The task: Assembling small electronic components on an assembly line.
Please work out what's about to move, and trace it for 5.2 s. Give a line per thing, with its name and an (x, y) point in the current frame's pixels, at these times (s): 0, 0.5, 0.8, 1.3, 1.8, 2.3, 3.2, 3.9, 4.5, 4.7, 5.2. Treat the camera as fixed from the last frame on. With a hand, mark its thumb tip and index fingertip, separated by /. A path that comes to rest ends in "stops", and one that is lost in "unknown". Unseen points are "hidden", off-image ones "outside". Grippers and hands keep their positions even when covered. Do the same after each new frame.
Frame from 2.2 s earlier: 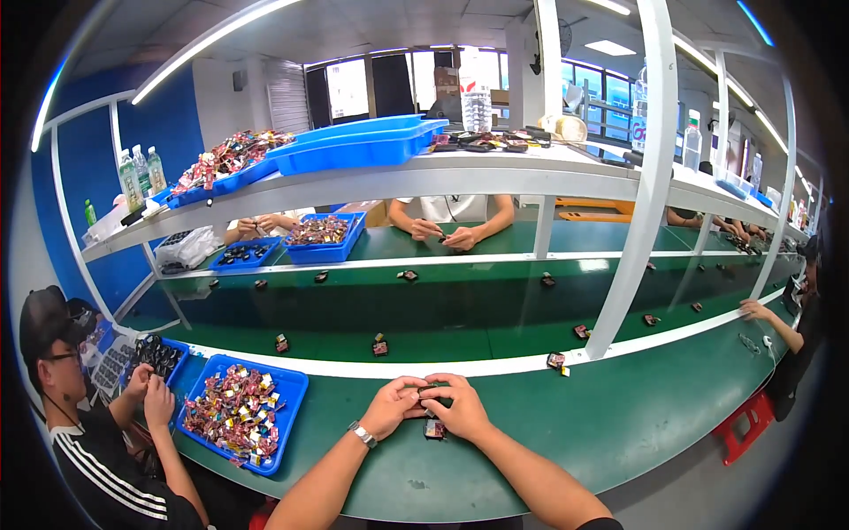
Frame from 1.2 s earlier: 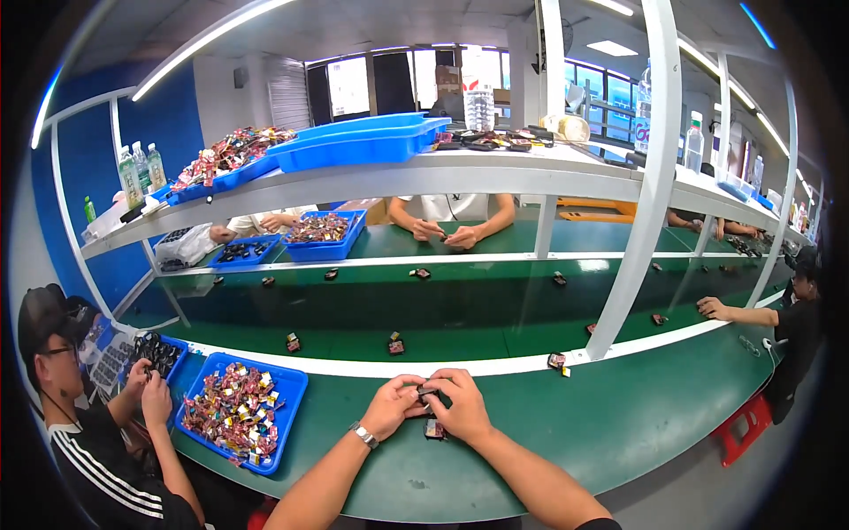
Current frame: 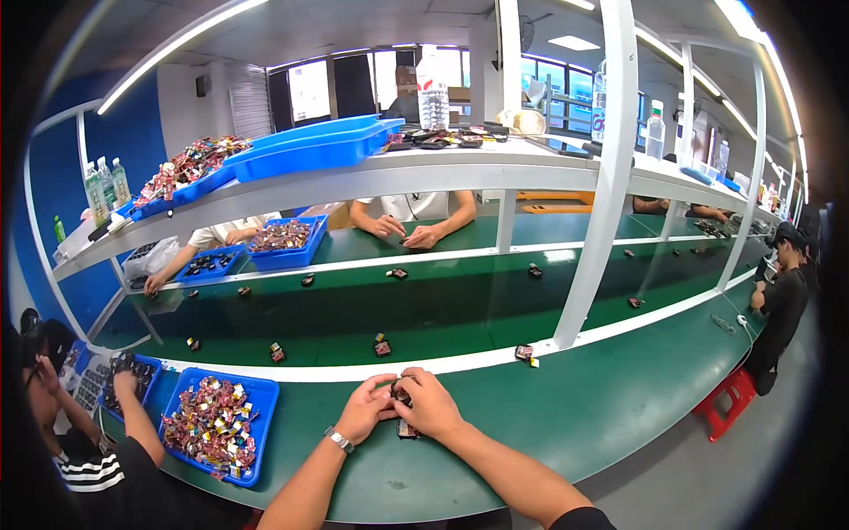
small black electronic module: (399, 392) (503, 354) stops
small black electronic module: (382, 347) (382, 347) (382, 347) (393, 389) (393, 398) stops
left hand: (390, 395)/(395, 381) (387, 391)/(392, 381) (376, 381)/(380, 377) (369, 378)/(385, 382) (388, 395)/(397, 381) (392, 401)/(399, 384) stops
right hand: (397, 404)/(402, 390) (496, 360)/(503, 348) (410, 363)/(429, 345) (408, 399)/(401, 367) (410, 408)/(405, 398) (405, 410)/(401, 402) (414, 399)/(409, 396) (413, 401)/(411, 397) (412, 400)/(409, 390) stops

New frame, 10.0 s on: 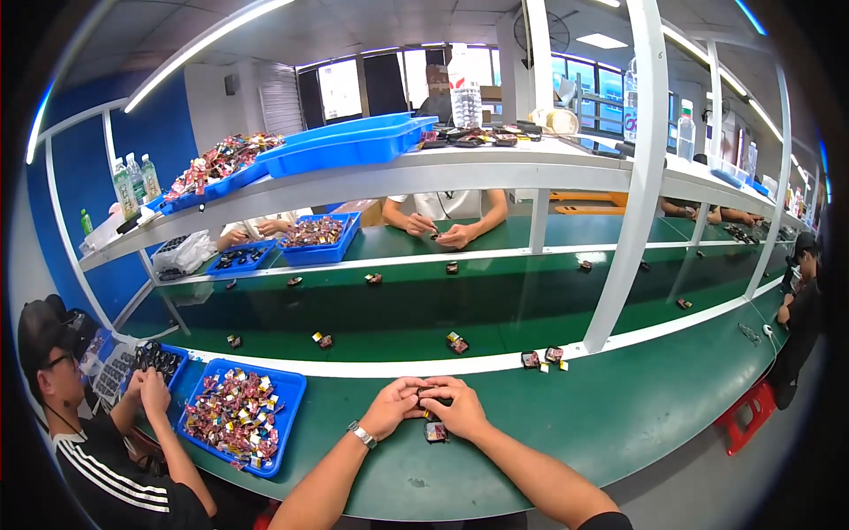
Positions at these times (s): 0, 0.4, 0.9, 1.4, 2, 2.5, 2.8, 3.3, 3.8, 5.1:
small black electronic module: (424, 395) (423, 392) (426, 390) (435, 389) (553, 127) (541, 139) stops
small black electronic module: (459, 344) (459, 344) (459, 344) (459, 344) (459, 344) (497, 339) (438, 388) (424, 389) (424, 386) (426, 394)
right hand: (425, 403)/(423, 395) (435, 401)/(426, 388) (433, 400)/(430, 383) (442, 387)/(441, 372) (563, 137)/(567, 132) (490, 348)/(506, 331) (445, 398)/(436, 361) (430, 400)/(424, 388) (436, 397)/(429, 389) (430, 401)/(427, 395)

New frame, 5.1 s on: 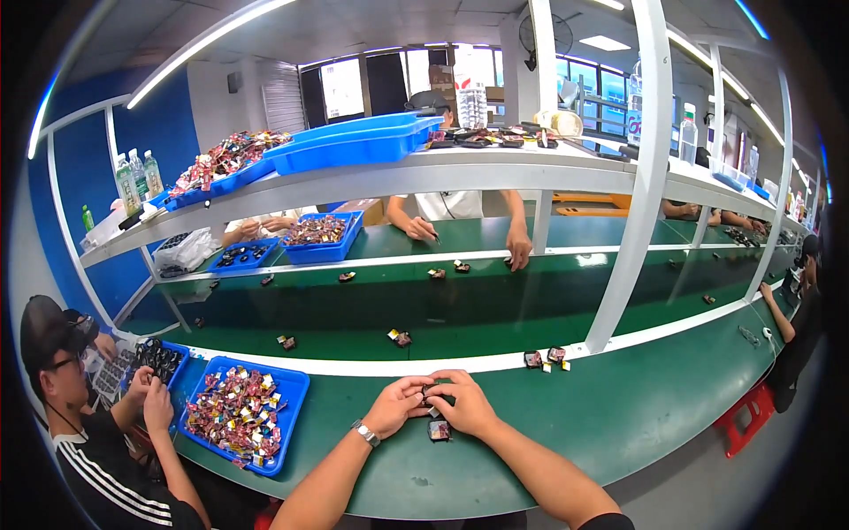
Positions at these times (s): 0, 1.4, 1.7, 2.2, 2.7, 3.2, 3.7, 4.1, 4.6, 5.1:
small black electronic module: (430, 394) (427, 391) (427, 392) (425, 392) (426, 390) (423, 386) (422, 385) (422, 385) (433, 385) (484, 324)
left hand: (423, 394)/(430, 382) (422, 391)/(429, 379) (424, 391)/(430, 379) (424, 391)/(431, 380) (425, 391)/(431, 380) (424, 389)/(430, 377) (424, 390)/(431, 378) (423, 389)/(429, 378) (423, 391)/(429, 378) (409, 376)/(426, 387)
right hand: (434, 400)/(430, 394) (432, 395)/(431, 388) (432, 395)/(432, 388) (434, 393)/(434, 390) (435, 392)/(436, 392) (433, 390)/(434, 386) (432, 390)/(433, 386) (434, 390)/(433, 384) (431, 394)/(432, 388) (500, 326)/(505, 315)

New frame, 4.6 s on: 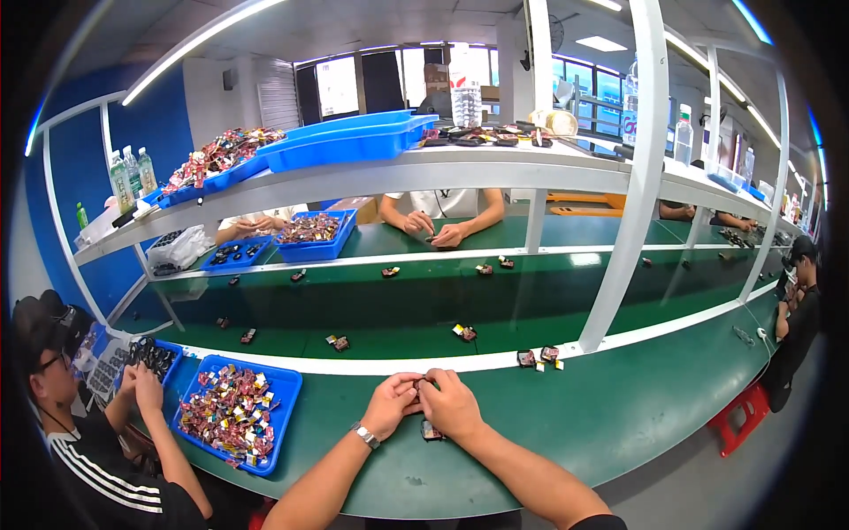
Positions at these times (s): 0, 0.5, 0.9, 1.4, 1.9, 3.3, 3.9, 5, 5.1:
small black electronic module: (423, 384) (484, 322) (570, 324) stops
small black electronic module: (467, 334) (467, 334) (465, 336) (414, 407) (403, 395) (416, 388) (423, 387) (424, 377) (422, 378)
left hand: (415, 390)/(421, 378) (402, 375)/(418, 387) (412, 386)/(411, 401) (411, 386)/(424, 382) (412, 378)/(419, 364) (416, 392)/(421, 371) (414, 387)/(421, 374) (410, 383)/(413, 370) (408, 381)/(410, 370)
right hand: (423, 394)/(424, 387) (493, 326)/(497, 314) (477, 343)/(491, 324) (435, 402)/(423, 376) (426, 381)/(425, 370) (425, 389)/(425, 388) (426, 394)/(424, 389) (418, 389)/(414, 381) (419, 390)/(415, 381)

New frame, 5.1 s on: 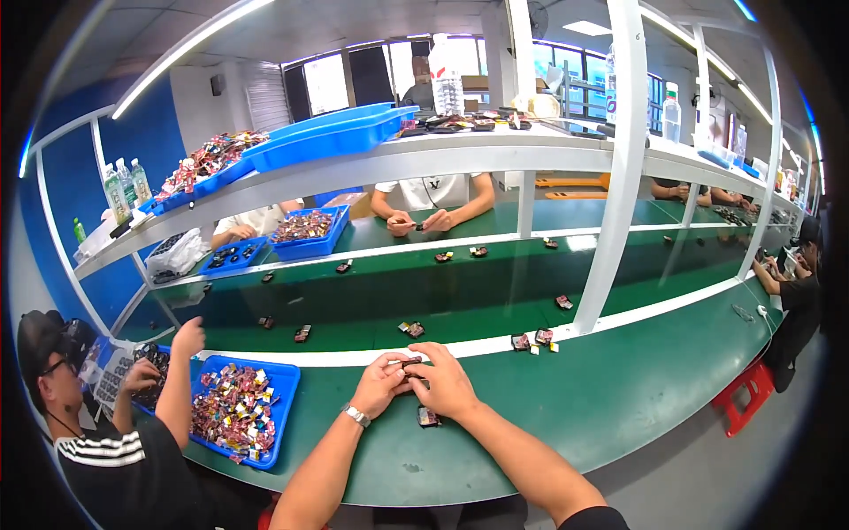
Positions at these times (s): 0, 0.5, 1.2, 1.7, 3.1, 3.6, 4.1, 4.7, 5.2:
small black electronic module: (411, 363) (410, 367) (390, 369) (393, 369) (479, 323) stops
small black electronic module: (414, 330) (414, 330) (414, 330) (414, 330) (453, 331) (408, 374) stops
left hand: (404, 370)/(405, 358) (405, 371)/(409, 359) (408, 368)/(414, 357) (408, 368)/(412, 357) (403, 361)/(412, 355) (409, 370)/(420, 357) (411, 372)/(417, 359) (416, 383)/(423, 363) (411, 376)/(419, 363)
right hand: (415, 377)/(410, 368) (416, 378)/(410, 371) (418, 371)/(417, 364) (417, 370)/(414, 364) (455, 340)/(462, 318) (430, 376)/(421, 348) (428, 378)/(425, 371) (425, 382)/(424, 378) (421, 384)/(421, 379)

